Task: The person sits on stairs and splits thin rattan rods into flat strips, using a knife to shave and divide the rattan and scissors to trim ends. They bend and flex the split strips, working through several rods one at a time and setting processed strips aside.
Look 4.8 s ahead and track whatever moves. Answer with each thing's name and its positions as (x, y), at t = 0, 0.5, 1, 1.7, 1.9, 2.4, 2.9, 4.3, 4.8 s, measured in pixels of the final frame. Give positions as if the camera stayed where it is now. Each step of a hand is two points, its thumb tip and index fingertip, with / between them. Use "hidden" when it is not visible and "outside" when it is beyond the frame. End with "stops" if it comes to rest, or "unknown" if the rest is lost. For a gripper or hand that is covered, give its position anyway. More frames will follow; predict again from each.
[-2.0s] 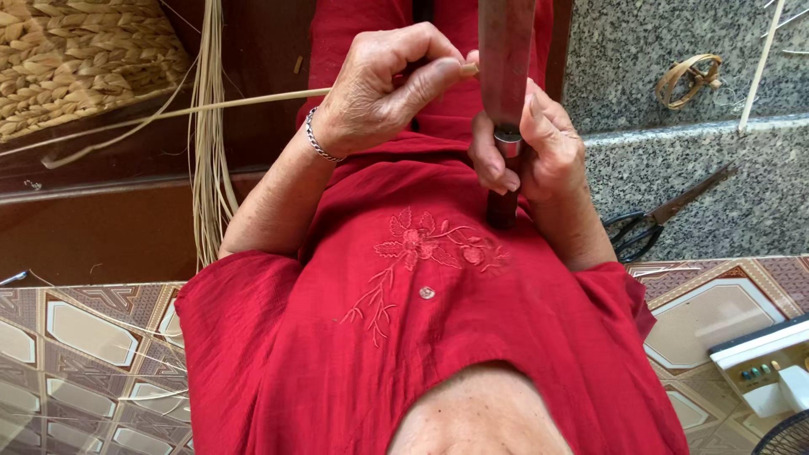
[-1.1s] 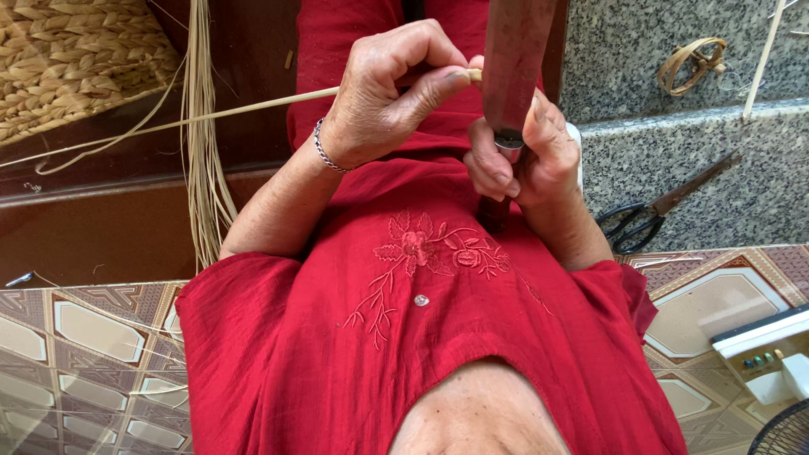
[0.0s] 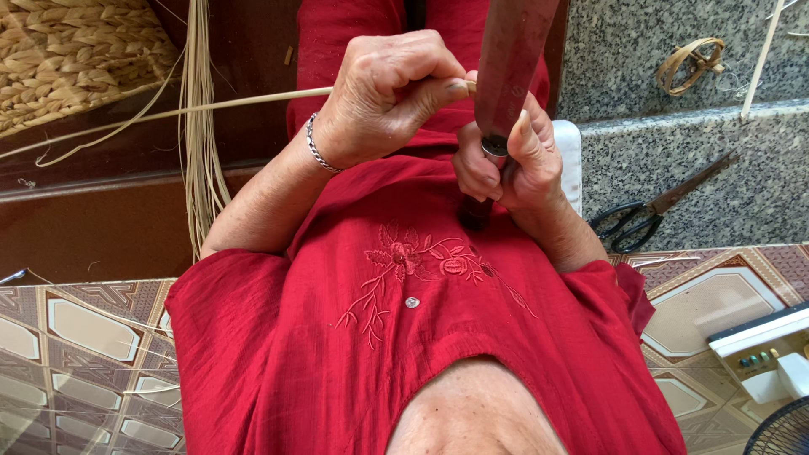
long thin rattan rod: (301, 94) (310, 99) (303, 99) (313, 111) (312, 110) (310, 113) (310, 119) (321, 145) (327, 142)
left hand: (469, 88)/(455, 81) (472, 95)/(459, 89) (466, 89)/(459, 83) (469, 97)/(456, 97) (467, 98)/(447, 97) (460, 96)/(439, 98) (452, 100)/(439, 101) (458, 110)/(441, 113) (463, 117)/(449, 112)
right hand: (533, 123)/(480, 82) (535, 123)/(485, 92) (541, 119)/(486, 84) (531, 107)/(474, 95) (527, 106)/(472, 99) (516, 99)/(470, 98) (519, 105)/(462, 104) (535, 115)/(469, 106) (541, 121)/(477, 110)

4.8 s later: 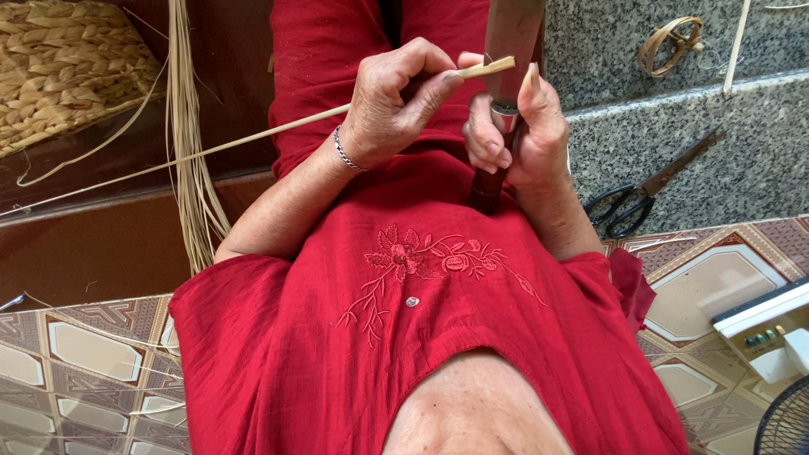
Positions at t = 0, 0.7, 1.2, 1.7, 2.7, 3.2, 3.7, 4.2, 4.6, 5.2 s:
knife with wooden handle: (504, 105) (534, 123) (531, 129) (510, 128) (491, 124) (480, 119) (491, 111) (478, 116) (497, 91) (542, 78)
long thin rattan rod: (316, 116) (298, 113) (302, 105) (307, 104) (302, 109) (298, 113) (313, 117) (294, 121) (288, 131) (279, 105)
left hand: (460, 79)/(445, 73) (446, 83)/(444, 82) (448, 83)/(446, 85) (457, 81)/(448, 82) (451, 85)/(434, 87) (447, 77)/(429, 82) (476, 86)/(506, 44) (459, 88)/(459, 81) (445, 98)/(433, 91) (413, 68)/(408, 37)
right hand: (546, 72)/(475, 69) (576, 99)/(502, 72) (567, 97)/(486, 68) (548, 99)/(475, 73) (515, 90)/(463, 88) (502, 82)/(464, 84) (517, 71)/(475, 73) (498, 79)/(468, 95) (529, 54)/(479, 52) (580, 40)/(526, 22)

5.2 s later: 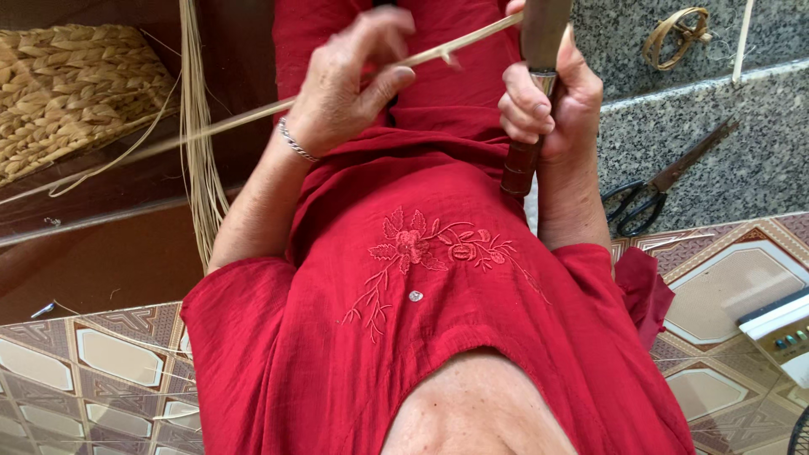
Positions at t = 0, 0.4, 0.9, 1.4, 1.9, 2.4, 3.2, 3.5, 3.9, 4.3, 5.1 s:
knife with wooden handle: (541, 72) (595, 63) outside outside stops
long thin rattan rod: (278, 107) (291, 77) (278, 108) (274, 163) (262, 230) (191, 126) (305, 161) (319, 130) (301, 118) (292, 116) (296, 78)
left hand: (407, 66)/(401, 36) (409, 24)/(407, 19) (426, 32)/(423, 28) (435, 128)/(450, 109) (401, 258)/(385, 250) (347, 193)/(335, 180) (312, 143)/(298, 149) (315, 130)/(304, 136) (312, 117)/(304, 114) (298, 109)/(289, 115) (287, 83)/(281, 90)
right hand: (577, 31)/(521, 16) (635, 14)/outside outside (580, 146)/(520, 104) (515, 337)/(462, 296) (513, 198)/(466, 201) (596, 22)/(527, 65) outside outside (366, 44)/(355, 68) outside

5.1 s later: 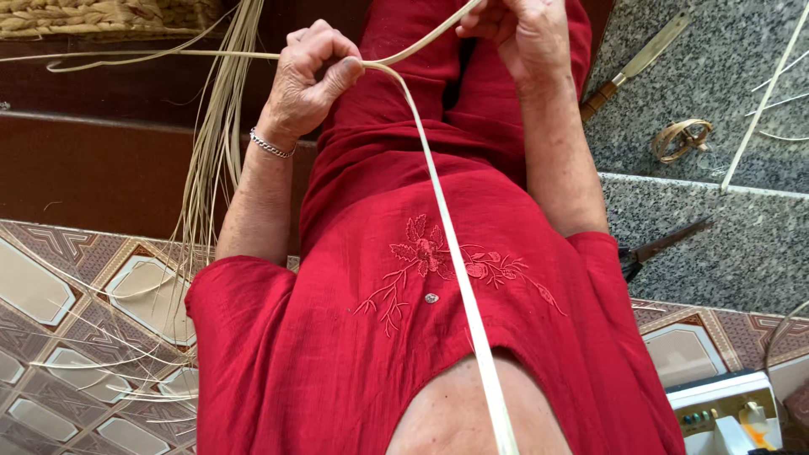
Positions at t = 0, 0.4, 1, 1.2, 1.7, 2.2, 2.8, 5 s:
long thin rattan rod: (369, 63) (359, 57) (378, 11) (398, 2) (379, 1) outside (433, 53) outside
left hand: (363, 65)/(353, 69) (347, 58)/(342, 60) (374, 18)/(368, 15) (387, 6)/(379, 5) (375, 7)/(380, 5) outside (384, 81)/(378, 87) outside

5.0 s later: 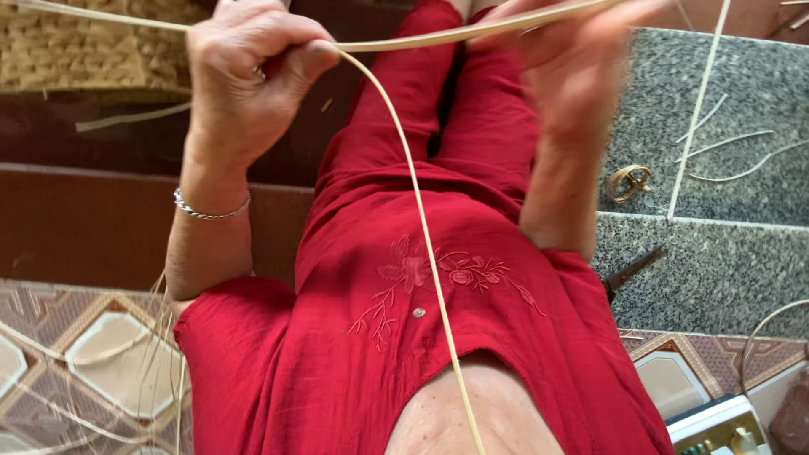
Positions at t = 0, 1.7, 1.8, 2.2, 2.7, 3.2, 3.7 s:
long thin rattan rod: (344, 48) outside outside outside (413, 60) (436, 319) (265, 324)
left hand: (333, 52)/(320, 48) outside outside outside unknown

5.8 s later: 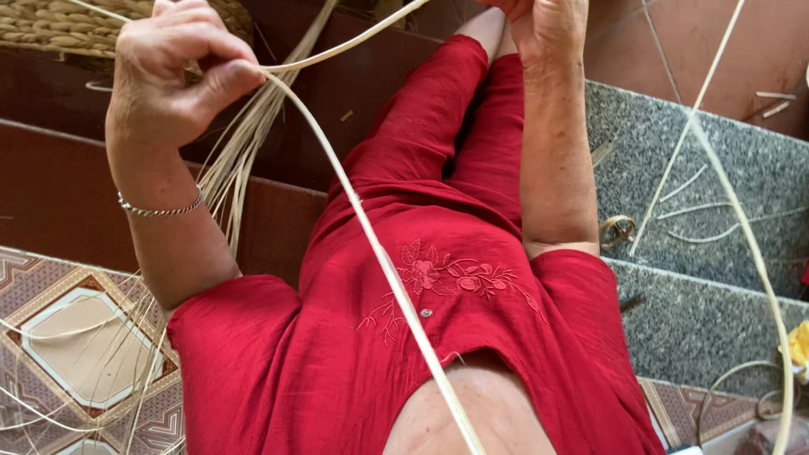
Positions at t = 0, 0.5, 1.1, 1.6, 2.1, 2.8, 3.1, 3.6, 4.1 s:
long thin rattan rod: (269, 71) (274, 86) (407, 74) (414, 183) (166, 282) (314, 231) (278, 192) (280, 155) (283, 114)
left hand: (266, 79)/(244, 76) (256, 88)/(248, 94) (388, 89)/(383, 85) (390, 172)/(393, 170) (338, 368)/(349, 342) (292, 238)/(284, 199) (271, 196)/(248, 165) (281, 156)/(258, 140) (283, 113)/(263, 112)

